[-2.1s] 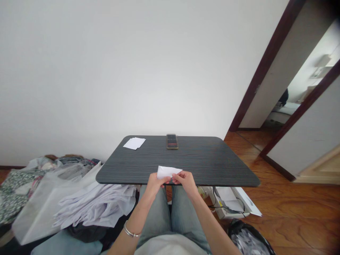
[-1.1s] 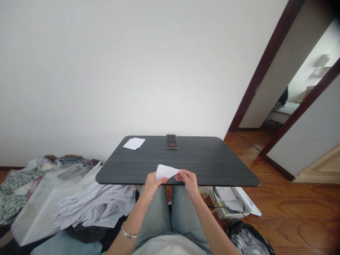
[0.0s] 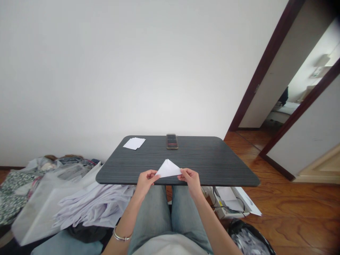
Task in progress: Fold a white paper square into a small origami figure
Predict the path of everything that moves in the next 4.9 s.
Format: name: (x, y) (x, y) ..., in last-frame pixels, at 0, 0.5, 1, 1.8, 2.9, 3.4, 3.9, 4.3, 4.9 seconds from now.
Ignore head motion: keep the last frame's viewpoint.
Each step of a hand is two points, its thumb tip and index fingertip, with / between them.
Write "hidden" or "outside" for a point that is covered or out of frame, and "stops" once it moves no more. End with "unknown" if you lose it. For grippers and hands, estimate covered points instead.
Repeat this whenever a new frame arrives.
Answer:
left hand: (161, 175)/(160, 174) (177, 173)/(176, 172) (176, 172)/(175, 173) (160, 171)/(160, 172) (159, 175)/(162, 170) (168, 183)/(169, 175) (169, 185)/(168, 174) (168, 186)/(168, 174) (166, 187)/(168, 174)
right hand: (181, 169)/(180, 173) (181, 168)/(181, 174) (181, 169)/(183, 177) (180, 169)/(182, 177) (181, 172)/(183, 177) (176, 182)/(169, 176) stops

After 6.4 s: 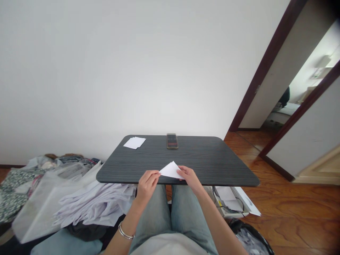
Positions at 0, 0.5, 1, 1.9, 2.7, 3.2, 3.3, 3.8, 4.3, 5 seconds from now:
left hand: (157, 177)/(162, 176) (161, 170)/(160, 175) (159, 169)/(160, 173) (164, 172)/(161, 171) (159, 170)/(159, 173) (154, 168)/(158, 171) (158, 169)/(160, 172) (164, 171)/(163, 171) (166, 171)/(165, 170) (169, 171)/(168, 171)
right hand: (177, 170)/(174, 168) (178, 169)/(179, 173) (173, 170)/(172, 173) (171, 173)/(171, 175) (173, 173)/(174, 176) (173, 173)/(174, 175) (172, 173)/(173, 176) (173, 171)/(173, 173) (174, 171)/(175, 173) (175, 168)/(176, 174)

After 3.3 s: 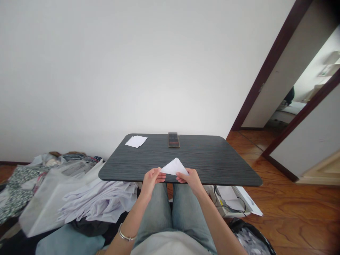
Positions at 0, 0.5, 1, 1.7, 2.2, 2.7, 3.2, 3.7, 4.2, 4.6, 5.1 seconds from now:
left hand: (161, 168)/(164, 171) (168, 170)/(166, 170) (170, 170)/(168, 169) (172, 171)/(171, 170) (170, 171)/(168, 170) (161, 175)/(163, 171) (167, 181)/(170, 174) (172, 181)/(173, 174) (173, 182)/(176, 174) (175, 179)/(176, 174) (172, 175)/(174, 171)
right hand: (176, 173)/(177, 176) (177, 171)/(177, 173) (178, 170)/(179, 173) (179, 167)/(180, 173) (178, 168)/(179, 174) (180, 172)/(179, 169) (182, 177)/(175, 176) (181, 180)/(175, 175) (184, 180)/(179, 174) (190, 173)/(189, 174) (190, 172)/(190, 170)

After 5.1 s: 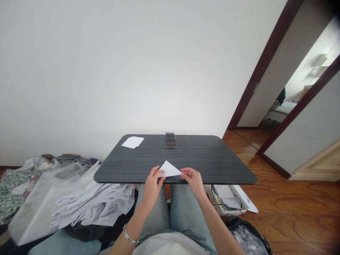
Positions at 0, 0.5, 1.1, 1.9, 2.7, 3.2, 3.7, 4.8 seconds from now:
white origami paper: (168, 170) (168, 169) (167, 170) (162, 168) (163, 168) (162, 168) (156, 168) (154, 170)
left hand: (163, 177)/(165, 173) (162, 173)/(162, 172) (165, 174)/(163, 173) (164, 174)/(163, 175) (165, 173)/(165, 174) (164, 174)/(163, 172) (166, 177)/(164, 175) (155, 177)/(151, 172)
right hand: (180, 173)/(181, 171) (181, 172)/(179, 175) (180, 172)/(178, 176) (173, 173)/(173, 178) (174, 174)/(174, 179) (171, 175)/(172, 181) (168, 176)/(169, 181) (167, 176)/(169, 182)

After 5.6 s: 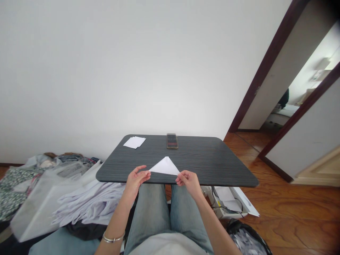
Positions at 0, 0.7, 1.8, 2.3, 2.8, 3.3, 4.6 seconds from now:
white origami paper: (166, 167) (170, 169) (170, 179) (173, 182) (168, 174) (177, 180) (181, 177)
left hand: (148, 171)/(146, 166) (161, 172)/(161, 165) (166, 174)/(171, 175) (174, 181)/(178, 177) (169, 173)/(169, 171) (172, 174)/(172, 174) (173, 183)/(173, 177)
right hand: (177, 173)/(178, 179) (181, 174)/(179, 169) (183, 177)/(184, 178) (185, 176)/(185, 176) (189, 177)/(186, 180) (181, 179)/(178, 182) (191, 181)/(190, 179)

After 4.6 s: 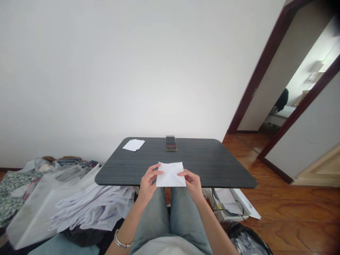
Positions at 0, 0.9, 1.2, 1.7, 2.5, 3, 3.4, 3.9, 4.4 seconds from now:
left hand: (164, 180)/(163, 175) (167, 180)/(168, 178) (166, 180)/(169, 178) (168, 183)/(170, 181) (168, 183)/(169, 184) (168, 183)/(169, 183) (167, 182)/(170, 181) (168, 183)/(168, 185) (167, 182)/(168, 184)
right hand: (179, 178)/(179, 176) (179, 181)/(180, 180) (181, 181)/(181, 181) (180, 183)/(180, 182) (178, 181)/(178, 184) stops

